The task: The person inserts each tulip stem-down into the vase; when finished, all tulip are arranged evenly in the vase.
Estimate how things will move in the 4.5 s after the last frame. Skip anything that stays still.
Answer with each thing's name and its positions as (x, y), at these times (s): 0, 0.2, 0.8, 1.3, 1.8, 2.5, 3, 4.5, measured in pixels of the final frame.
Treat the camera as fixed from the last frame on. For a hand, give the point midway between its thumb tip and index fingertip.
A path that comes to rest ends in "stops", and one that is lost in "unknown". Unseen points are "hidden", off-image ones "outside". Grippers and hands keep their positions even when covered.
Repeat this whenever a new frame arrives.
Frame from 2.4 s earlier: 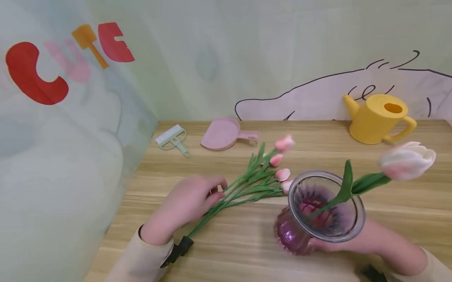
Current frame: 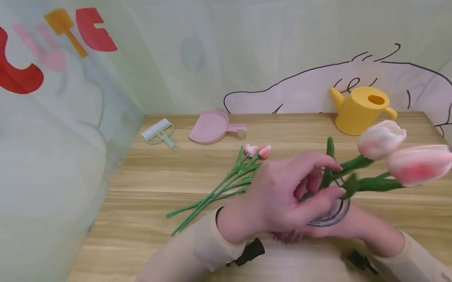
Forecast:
pink tulip: (360, 185) (352, 188) stops
white-pink tulip: (232, 175) (232, 175) (232, 175) (232, 175) (229, 177) (242, 109) (185, 73) (298, 162)
left hand: (326, 182) (322, 176) (255, 157) (210, 193) (204, 191) (222, 155) (230, 142) (288, 173)
right hand: (286, 216) (285, 214) (283, 209) stops

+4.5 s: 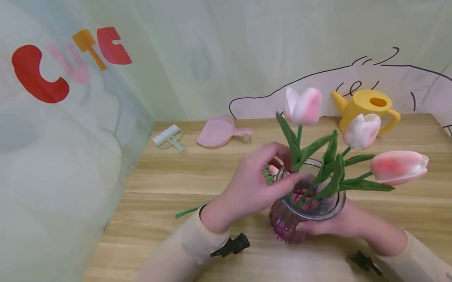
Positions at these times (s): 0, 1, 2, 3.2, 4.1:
pink tulip: (246, 174) (246, 174) (244, 165) (237, 103) (280, 182)
left hand: (287, 170) (240, 161) (222, 178) (264, 154) (249, 168)

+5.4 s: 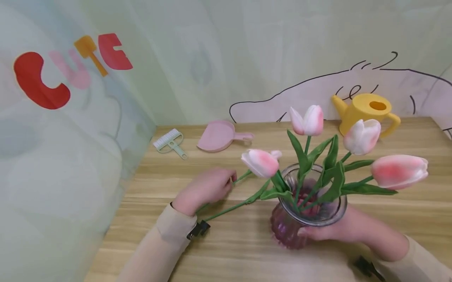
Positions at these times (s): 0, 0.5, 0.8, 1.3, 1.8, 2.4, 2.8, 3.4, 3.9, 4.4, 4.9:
white-pink tulip: (242, 178) (184, 117) (195, 121) (217, 129) (278, 182) (285, 194) (285, 190) stops
white-pink tulip: (246, 202) (246, 202) (246, 202) (246, 202) (246, 202) (246, 202) (246, 202) (246, 202) (218, 132) (142, 150) hidden
left hand: (225, 181) (200, 144) unknown

